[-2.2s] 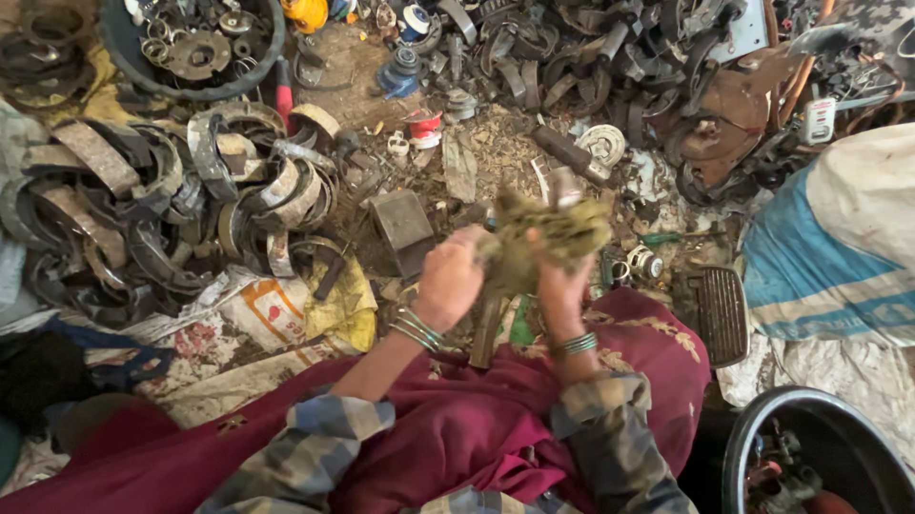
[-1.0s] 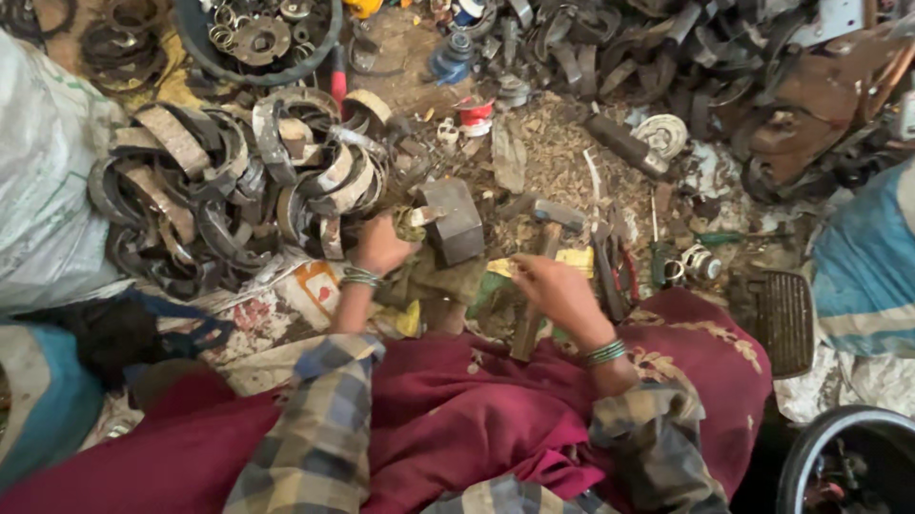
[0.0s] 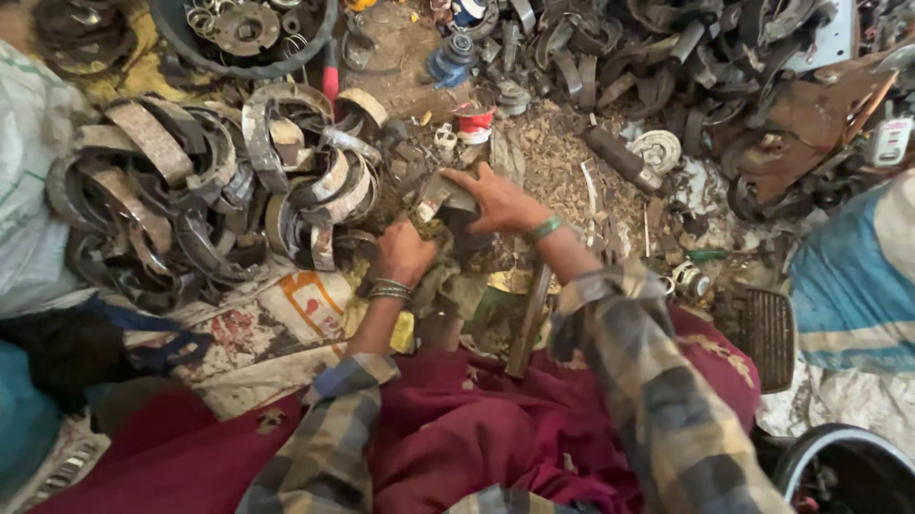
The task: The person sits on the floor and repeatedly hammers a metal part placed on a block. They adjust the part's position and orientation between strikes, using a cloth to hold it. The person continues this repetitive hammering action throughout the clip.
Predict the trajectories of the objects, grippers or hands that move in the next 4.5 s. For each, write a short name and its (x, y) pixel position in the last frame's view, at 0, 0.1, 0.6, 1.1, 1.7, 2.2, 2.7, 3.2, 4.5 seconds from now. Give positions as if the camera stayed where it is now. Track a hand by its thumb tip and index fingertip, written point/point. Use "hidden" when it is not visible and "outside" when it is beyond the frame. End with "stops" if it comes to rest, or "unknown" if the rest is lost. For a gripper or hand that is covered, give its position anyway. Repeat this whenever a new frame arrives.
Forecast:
wooden-handled hammer: (540, 283) (540, 283) (540, 283) (544, 271) (550, 269) (729, 159) (632, 172) (517, 242) (518, 229)
grey metal anvil block: (452, 200) (453, 199) (475, 207) (468, 225) stops
curved metal brake shoe: (427, 208) (430, 211) (448, 212) (446, 212) (446, 208) (449, 213) (445, 217) (449, 223) (447, 225)
left hand: (432, 238)/(416, 235) (437, 241)/(418, 238) (438, 234)/(422, 195) (434, 237)/(420, 204) (439, 237)/(423, 208) (441, 241)/(425, 212) (430, 240)/(423, 220) (428, 239)/(415, 197) (431, 237)/(419, 210)
right hand: (473, 229)/(445, 166) (462, 237)/(454, 168) (462, 243)/(500, 182) (528, 289)/(558, 278) (533, 258)/(533, 267) (618, 213)/(643, 198) (595, 206)/(624, 188) (506, 257)/(529, 247) (504, 246)/(518, 242)

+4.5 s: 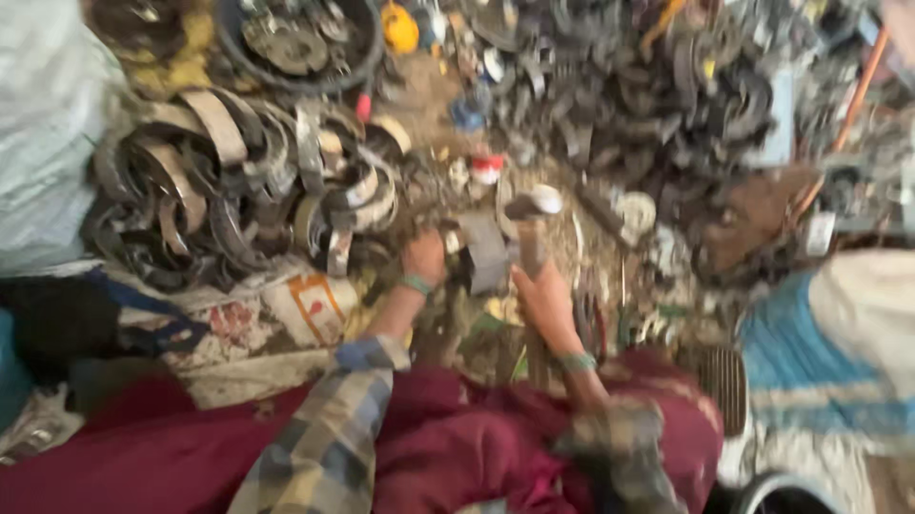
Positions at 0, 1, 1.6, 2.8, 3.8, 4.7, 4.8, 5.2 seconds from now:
olive green cloth rag: (436, 296) (471, 279) (439, 296) (417, 275) (434, 281) (432, 277) (427, 275) (428, 284)
wooden-handled hammer: (530, 250) (562, 297) (562, 297) (562, 297) (562, 297) (540, 285) (535, 283) (798, 245)
curved metal brake shoe: (452, 240) (518, 262) hidden hidden hidden hidden hidden hidden
curved metal brake shoe: (362, 187) (362, 187) (362, 187) (482, 213) (444, 227) (450, 225) (455, 229) (458, 236)
left hand: (434, 249)/(427, 221) (478, 284)/(488, 254) (452, 297)/(451, 279) (432, 262)/(440, 247) (430, 255)/(421, 244) (430, 248)/(429, 240) stops
right hand: (514, 264)/(526, 263) (550, 271)/(553, 262) (830, 252)/(826, 236) (496, 227)/(497, 206) (539, 256)/(532, 245) (532, 280)/(526, 287) (518, 287)/(520, 289) (669, 228)/(726, 215)

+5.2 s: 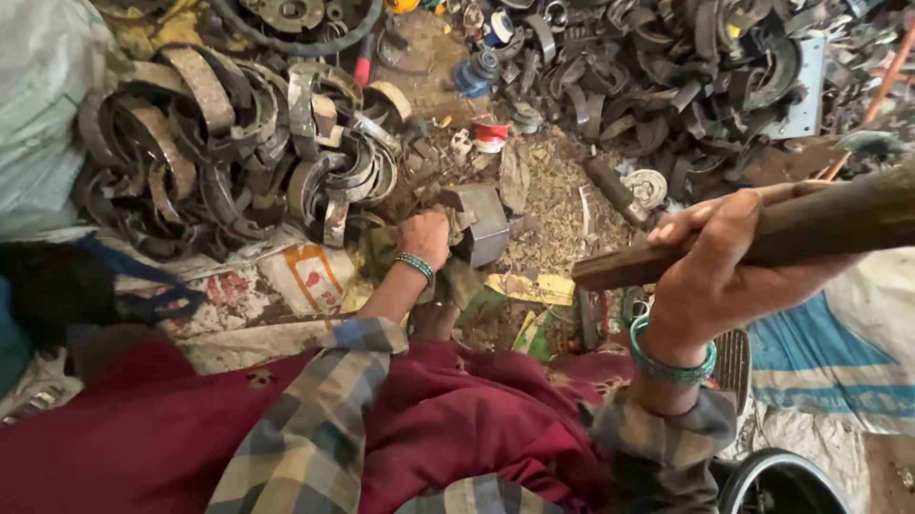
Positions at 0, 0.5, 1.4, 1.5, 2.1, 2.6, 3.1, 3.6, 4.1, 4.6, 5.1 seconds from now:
olive green cloth rag: (433, 268) (433, 261) (432, 271) (432, 272) (425, 273) (433, 270) (418, 271) (456, 268) (427, 274) (385, 268) (383, 264)
wooden-handled hammer: (815, 226) (661, 200) (808, 233) (618, 238) (768, 182) (621, 236) (555, 273) stops
curved metal brake shoe: (462, 220) (461, 214) (458, 226) (458, 223) (457, 225) (453, 223) (440, 214) (483, 251) outside hidden hidden
left hand: (435, 234)/(435, 220) (433, 236)/(433, 225) (428, 236)/(430, 228) (431, 231)/(429, 226) (427, 228)/(425, 223) (428, 237)/(427, 229) (417, 234)/(409, 225) (451, 251)/(448, 240) (437, 267)/(445, 240) (419, 315)/(421, 299) (417, 329)/(424, 312)
right hand: (682, 210)/(740, 196) (617, 224)/(667, 214) (679, 201)/(728, 187) (536, 246)/(564, 226) (573, 214)/(604, 195) (575, 242)/(601, 232) (539, 271)/(538, 277) (526, 256)/(532, 245) outside (386, 226)/(378, 204) (345, 166)/(324, 137)

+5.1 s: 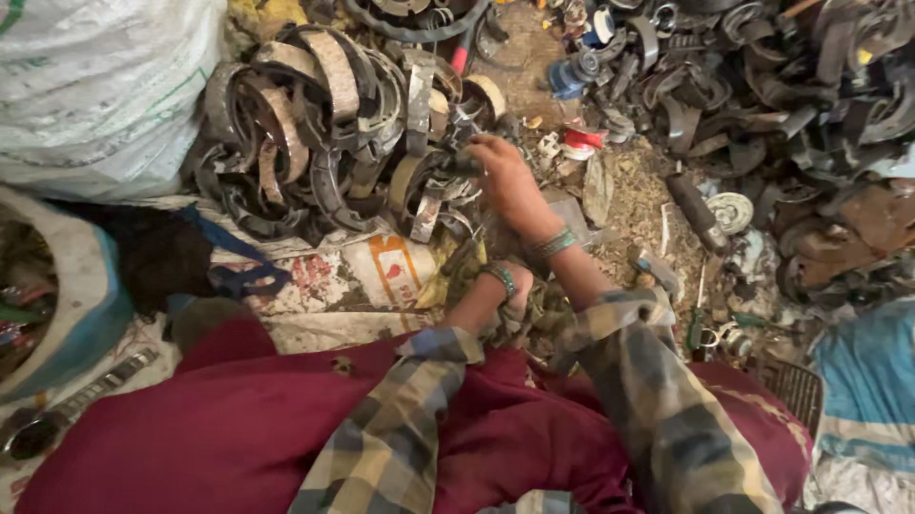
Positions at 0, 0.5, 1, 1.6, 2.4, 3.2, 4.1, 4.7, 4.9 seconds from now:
olive green cloth rag: (472, 271) (550, 271) (541, 275) (518, 262) (520, 267) (518, 272) (513, 270) (513, 270) (510, 279)
wooden-handled hammer: (646, 286) (646, 286) (646, 286) (649, 305) (649, 305) (639, 266) outside (709, 246) outside
curved metal brake shoe: (460, 160) (633, 249) (561, 229) (543, 227) (540, 232) (532, 239) (539, 227) (533, 229) (533, 238)
left hand: (497, 342)/(504, 326) (557, 262)/(566, 237) (556, 263)/(531, 237) (526, 255)/(514, 246) (526, 255)/(517, 245) (519, 250)/(515, 241) (518, 250)/(516, 245) stops
right hand: (478, 180)/(467, 150) (622, 282)/(642, 265) (619, 305)/(633, 274) (634, 307)/(668, 305) (645, 296)/(640, 300) (617, 291)/(647, 268) (833, 274)/outside (675, 276)/(715, 281) (860, 266)/outside

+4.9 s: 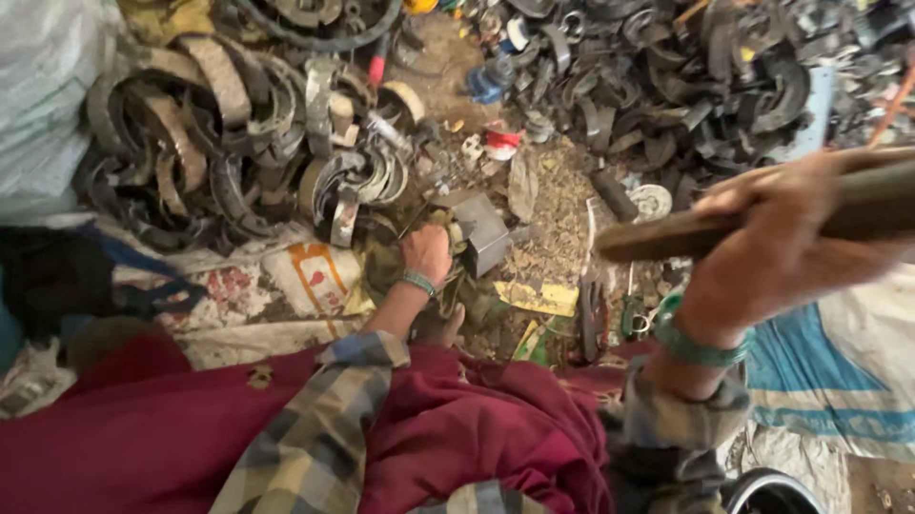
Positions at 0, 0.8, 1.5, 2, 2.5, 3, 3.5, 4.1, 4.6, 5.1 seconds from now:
olive green cloth rag: (436, 271) (437, 266) (441, 266) (450, 271) (456, 268) (430, 279) (386, 293) (431, 274) (461, 248) (440, 269)
wooden-handled hammer: (836, 207) (734, 202) (683, 218) (561, 280) stops
curved metal brake shoe: (455, 228) (455, 220) (458, 222) (486, 233) (830, 224) hidden hidden hidden hidden hidden
curved metal brake shoe: hidden hidden hidden hidden hidden hidden (346, 184) (484, 223) (536, 241) (474, 223)
left hand: (441, 248)/(438, 242) (439, 240)/(439, 237) (446, 245)/(439, 239) (458, 261)/(446, 234) (462, 256)/(470, 246) (427, 286)/(423, 276) (440, 304)/(439, 297) (448, 261)/(458, 256) (478, 243)/(486, 220) (437, 249)/(431, 240)
right hand: (702, 211)/(802, 206) (591, 226)/(630, 208) (620, 237)/(642, 228) (557, 266)/(596, 240) (853, 265)/(865, 261) (688, 238)/(701, 223) (372, 206)/(348, 179) (500, 260)/(504, 251) (532, 259)/(544, 255) (518, 266)/(508, 265)

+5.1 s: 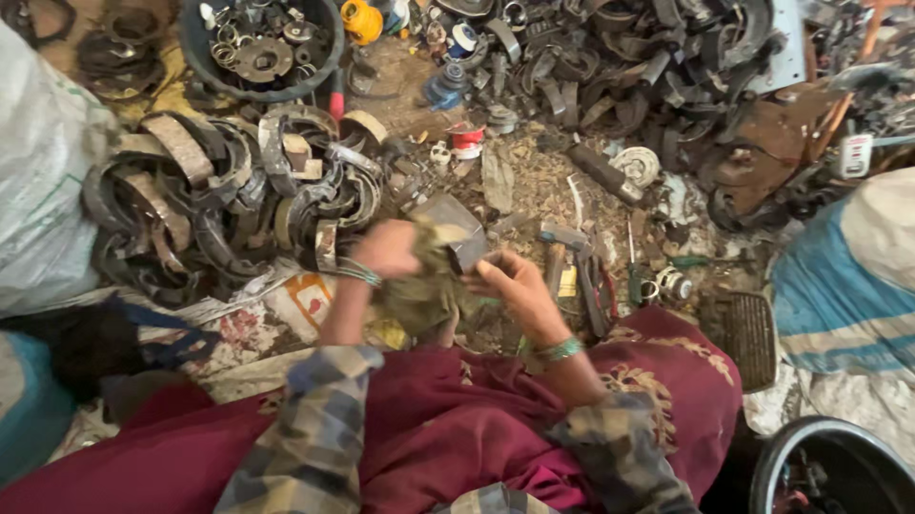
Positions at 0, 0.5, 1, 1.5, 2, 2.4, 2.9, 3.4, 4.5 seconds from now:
wooden-handled hammer: (553, 271) (551, 269) (556, 269) (522, 260) (513, 247) (703, 147) (505, 241) (542, 226) (669, 155)
curved metal brake shoe: (446, 233) (426, 240) (429, 241) (428, 246) (439, 240) (427, 241) (430, 243) (436, 240) (426, 233)
left hand: (414, 264)/(409, 256) (424, 269)/(409, 265) (430, 268)/(412, 261) (426, 268)/(414, 262) (433, 267)/(422, 260) (422, 265)/(411, 260) (424, 262)/(410, 254) (430, 268)/(418, 262) (420, 262)/(411, 258)
right hand: (483, 266)/(476, 266) (534, 283)/(564, 280) (545, 271)/(547, 281) (503, 282)/(527, 264) (499, 267)/(528, 229) (571, 205)/(638, 176) (482, 278)/(504, 253) (473, 263)/(495, 235) (536, 226)/(577, 198)

